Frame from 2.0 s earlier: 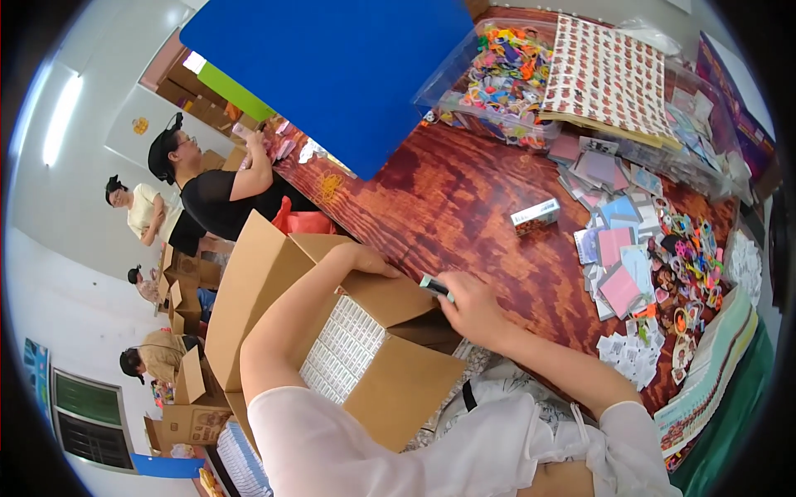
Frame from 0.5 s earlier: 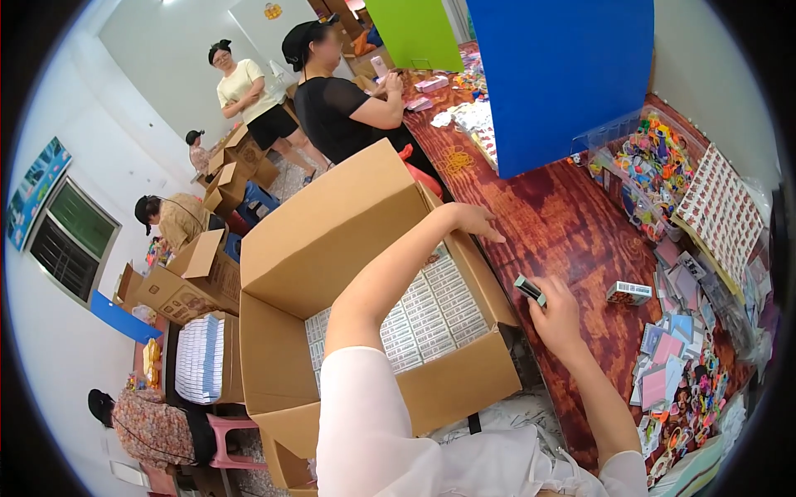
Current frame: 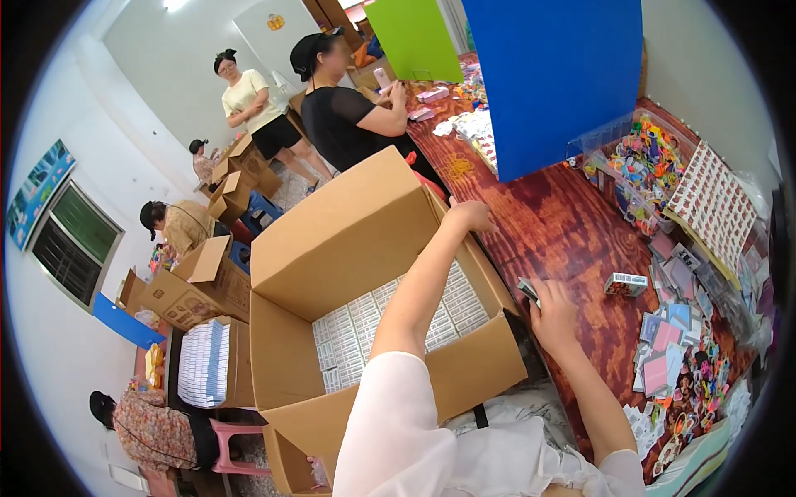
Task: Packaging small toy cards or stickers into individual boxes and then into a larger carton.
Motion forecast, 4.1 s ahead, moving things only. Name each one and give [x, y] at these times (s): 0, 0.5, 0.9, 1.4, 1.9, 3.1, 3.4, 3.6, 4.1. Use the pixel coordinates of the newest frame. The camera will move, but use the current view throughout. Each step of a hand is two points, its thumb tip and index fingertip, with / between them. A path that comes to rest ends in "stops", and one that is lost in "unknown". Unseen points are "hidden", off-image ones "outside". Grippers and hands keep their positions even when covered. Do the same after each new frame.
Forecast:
small mint-green printed box: [529, 291] [535, 292] [542, 278] [545, 279] [546, 279] [545, 280] [552, 280] [538, 281] [545, 283]
left hand: [495, 236]/[484, 210] [498, 222]/[480, 188] [470, 163]/[453, 160] [500, 241]/[495, 219] [499, 233]/[492, 213] [487, 162]/[477, 173] [477, 166]/[475, 168] [475, 164]/[473, 172] [458, 167]/[459, 169]
right hand: [536, 302]/[535, 281] [538, 301]/[539, 286] [541, 297]/[549, 286] [542, 297]/[549, 285] [541, 297]/[549, 285] [538, 298]/[549, 293] [542, 297]/[552, 287] stops

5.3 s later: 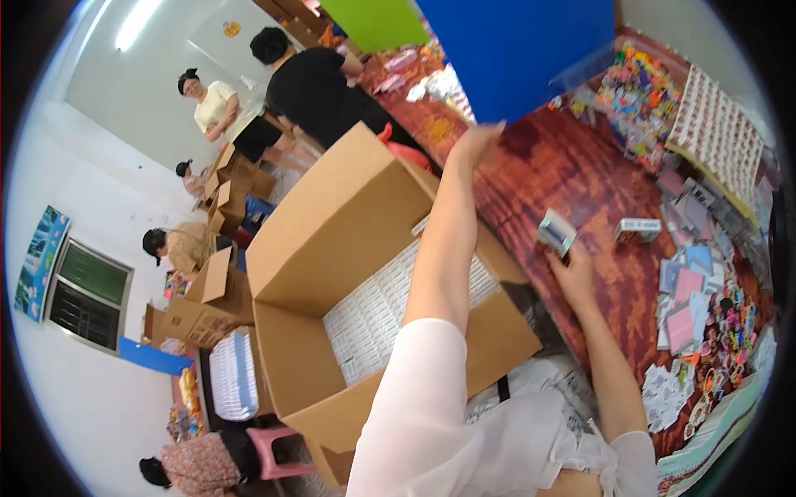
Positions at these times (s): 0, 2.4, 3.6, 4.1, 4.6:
small mint-green printed box: [556, 234] [657, 316] [669, 386] [658, 399] [649, 393]
right hand: [546, 255]/[553, 238] [636, 334]/[650, 312] [685, 391]/[693, 377] [674, 393]/[677, 391] [663, 394]/[668, 383]

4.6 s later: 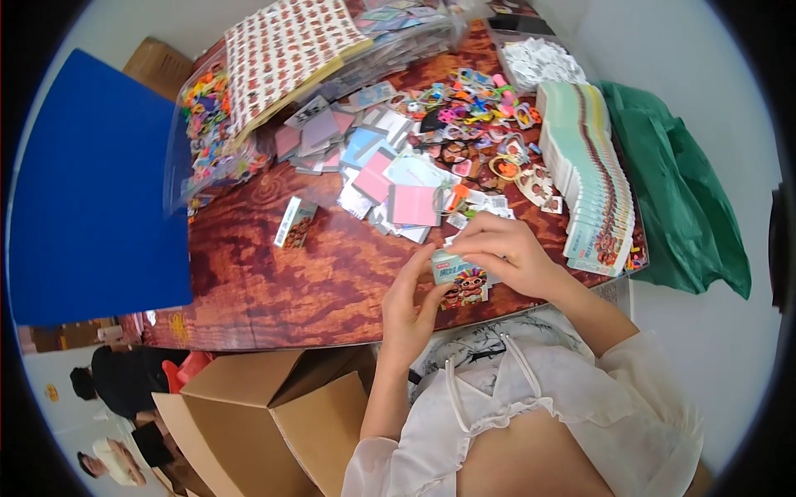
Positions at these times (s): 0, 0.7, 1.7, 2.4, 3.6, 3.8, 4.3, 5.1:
small mint-green printed box: [460, 276] [346, 241] [297, 240] [297, 240] [306, 217] [300, 212] [302, 220] [302, 220]
small mint-green printed box: [295, 222] [295, 222] [295, 222] [295, 222] [295, 210] [291, 204] [287, 211] [287, 211]
small mint-green printed box: [597, 252] [597, 252] [597, 252] [597, 252] [605, 235] [587, 238] [468, 278] [470, 266]
left hand: [446, 287]/[433, 252] [352, 278]/[289, 276] [227, 414]/[237, 398] [183, 393]/[165, 381] [311, 233]/[283, 204] [302, 225]/[279, 196] [474, 302]/[477, 268] [458, 277]/[453, 254]
right hand: [468, 264]/[458, 255] [367, 230]/[345, 213] [286, 378]/[293, 399] [392, 327]/[384, 327] [626, 244]/[631, 239] [614, 242]/[615, 238] [486, 279]/[481, 264] [486, 254]/[493, 247]

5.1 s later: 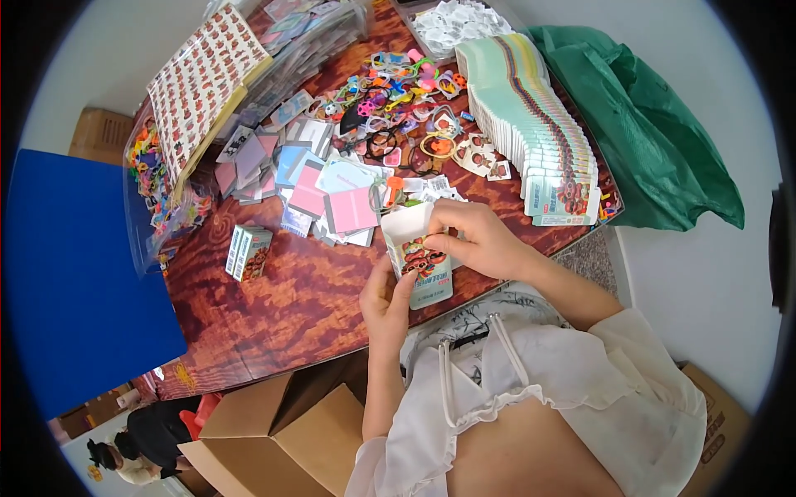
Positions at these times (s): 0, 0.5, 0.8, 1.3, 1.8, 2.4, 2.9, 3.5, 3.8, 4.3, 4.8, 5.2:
small mint-green printed box: [420, 258] [429, 280] [429, 270] [424, 276] [418, 294] [402, 284] [422, 293] [409, 296] [362, 272] [310, 343] [309, 356] [321, 322]
left hand: [411, 272]/[402, 249] [417, 284]/[392, 251] [419, 279]/[388, 254] [424, 251]/[409, 236] [424, 264]/[397, 235] [395, 280]/[363, 250] [407, 286]/[384, 253] [387, 277]/[377, 256] [407, 276]/[353, 235] [322, 307]/[300, 303] [338, 326]/[314, 314] [361, 298]/[320, 291]
right hand: [430, 244]/[437, 235] [430, 244]/[425, 223] [425, 244]/[414, 231] [457, 206]/[444, 187] [441, 225]/[437, 222] [409, 255]/[405, 249] [422, 264]/[420, 258] [420, 260]/[404, 251] [400, 221]/[384, 205] [269, 431]/[239, 434] outside [342, 492]/[293, 488]

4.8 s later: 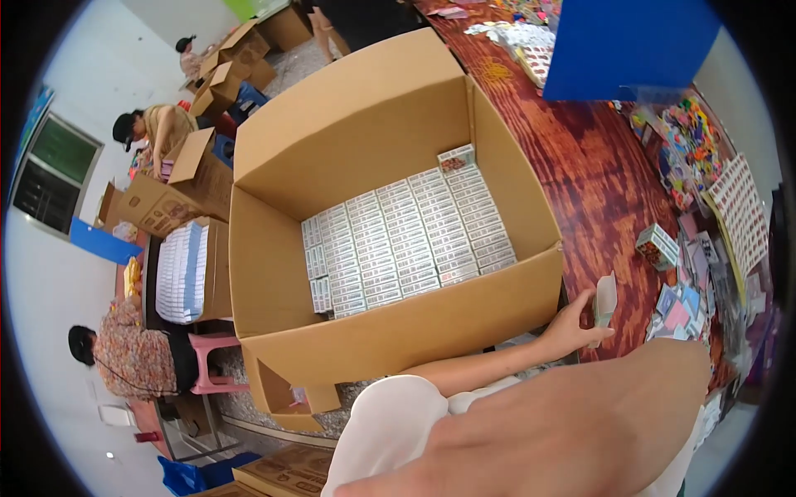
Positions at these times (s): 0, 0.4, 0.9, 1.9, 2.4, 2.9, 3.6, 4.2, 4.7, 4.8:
small mint-green printed box: [603, 307] [607, 327] [626, 317] [624, 335] [624, 347] [627, 342] [628, 352] [631, 360] [633, 348] [633, 348]
pink and silver card packet: [659, 353] [659, 353] [658, 354] [684, 370] [643, 370] hidden hidden hidden hidden hidden
small orange plastic toy: [676, 389] [676, 389] [676, 389] [676, 389] [676, 389] [676, 389] [666, 377] [675, 383] stops
left hand: [609, 335]/[605, 300] [611, 351]/[619, 311] [620, 343]/[638, 300] [614, 352]/[635, 318] [608, 350]/[643, 325] [611, 354]/[645, 328] [615, 364]/[645, 334] [617, 372]/[645, 344] [620, 362]/[646, 332] [620, 361]/[646, 332]
right hand: outside [672, 440]/[667, 382] [656, 361]/[665, 358] [686, 378]/[683, 356] [639, 379]/[646, 374] [644, 359]/[657, 351] [659, 372]/[661, 378] [666, 377]/[668, 383] stops

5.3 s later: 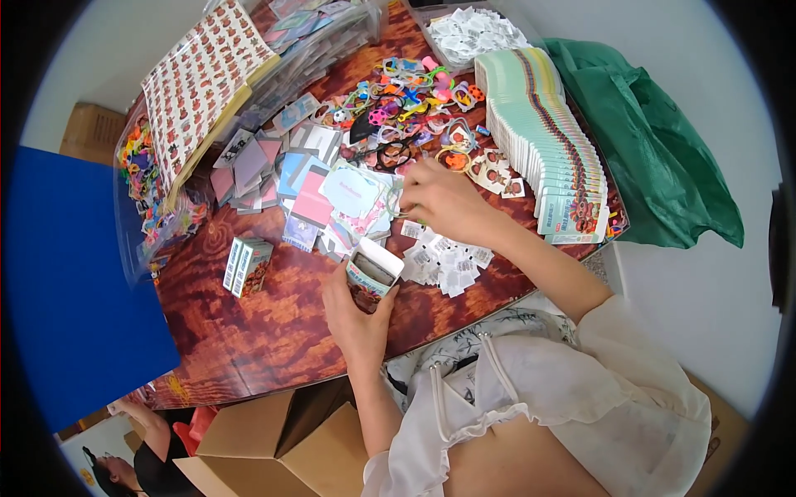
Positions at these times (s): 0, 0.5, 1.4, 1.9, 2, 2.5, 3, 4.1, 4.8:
small mint-green printed box: [372, 275] [382, 268] [364, 260] [373, 266] [370, 268] [374, 266] [371, 270] [424, 261] [390, 276]
left hand: [391, 290]/[348, 263] [406, 289]/[358, 261] [396, 280]/[345, 255] [402, 286]/[354, 254] [396, 288]/[350, 258] [398, 289]/[352, 258] [399, 288]/[349, 258] [451, 292]/[413, 246] [419, 299]/[376, 256]
right hand: [406, 212]/[405, 206] [410, 203]/[405, 199] [435, 200]/[434, 194] [461, 238]/[470, 232] [465, 237]/[472, 230] [452, 245]/[452, 236] [481, 196]/[487, 197] [490, 200]/[481, 185] [494, 202]/[497, 191]

